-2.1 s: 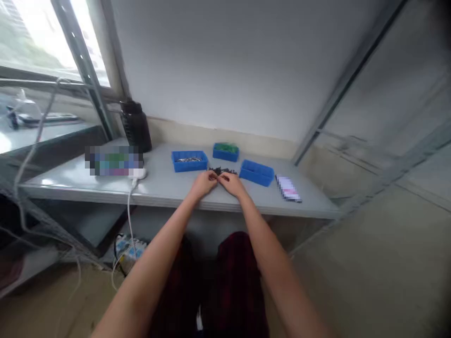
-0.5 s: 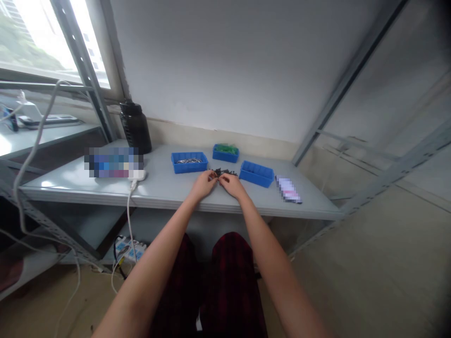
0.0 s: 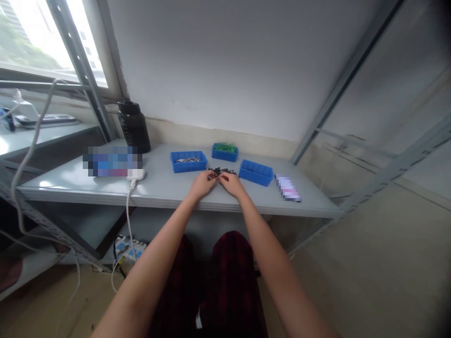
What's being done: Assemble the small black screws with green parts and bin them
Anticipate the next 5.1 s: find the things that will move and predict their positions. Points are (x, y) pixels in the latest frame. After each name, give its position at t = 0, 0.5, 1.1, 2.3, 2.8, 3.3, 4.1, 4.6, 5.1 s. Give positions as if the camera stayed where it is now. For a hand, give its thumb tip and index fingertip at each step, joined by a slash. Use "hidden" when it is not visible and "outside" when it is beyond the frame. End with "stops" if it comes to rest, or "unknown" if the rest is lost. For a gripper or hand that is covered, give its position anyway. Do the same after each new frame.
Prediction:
small black screw: (217, 177) (216, 177) (216, 177) (216, 177) (216, 177) (216, 177) (216, 177) (239, 163) hidden
right hand: (220, 178)/(217, 182) (219, 178)/(217, 182) (219, 176)/(218, 182) (218, 176)/(218, 182) (218, 176)/(219, 182) (219, 176)/(219, 182) (217, 176)/(217, 181) (238, 162)/(235, 167) (221, 181)/(217, 179)

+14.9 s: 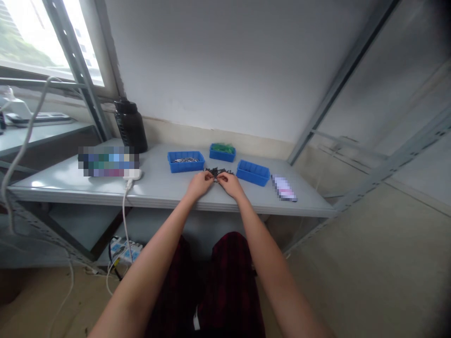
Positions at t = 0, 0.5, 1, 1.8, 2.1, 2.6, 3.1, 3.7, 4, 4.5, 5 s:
small black screw: (216, 177) (215, 177) (215, 176) (215, 178) (223, 171) hidden hidden hidden hidden hidden hidden
small black screw: hidden hidden hidden hidden (218, 187) (220, 187) (214, 177) stops
left hand: (212, 180)/(214, 180) (212, 180)/(214, 180) (214, 174)/(214, 175) (215, 182)/(215, 180) (214, 180)/(215, 174) (218, 187)/(220, 187) (214, 179)/(215, 180) stops
right hand: (219, 179)/(215, 179) (219, 179)/(215, 179) (217, 178)/(214, 179) (216, 178)/(214, 181) (226, 170)/(223, 173) (239, 170)/(235, 169) (218, 179)/(214, 179) stops

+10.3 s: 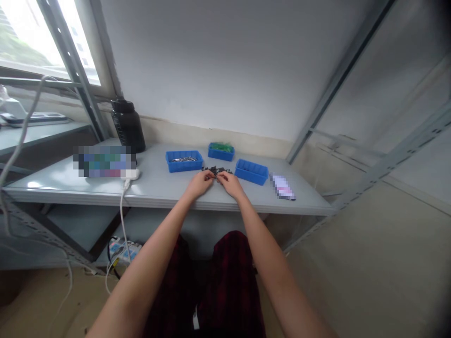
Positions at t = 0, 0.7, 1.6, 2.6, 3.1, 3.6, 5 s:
small black screw: (215, 177) (238, 167) hidden hidden hidden hidden hidden
right hand: (218, 177)/(215, 179) (237, 168)/(235, 166) (216, 177)/(212, 177) (215, 176)/(213, 179) (217, 177)/(214, 182) stops

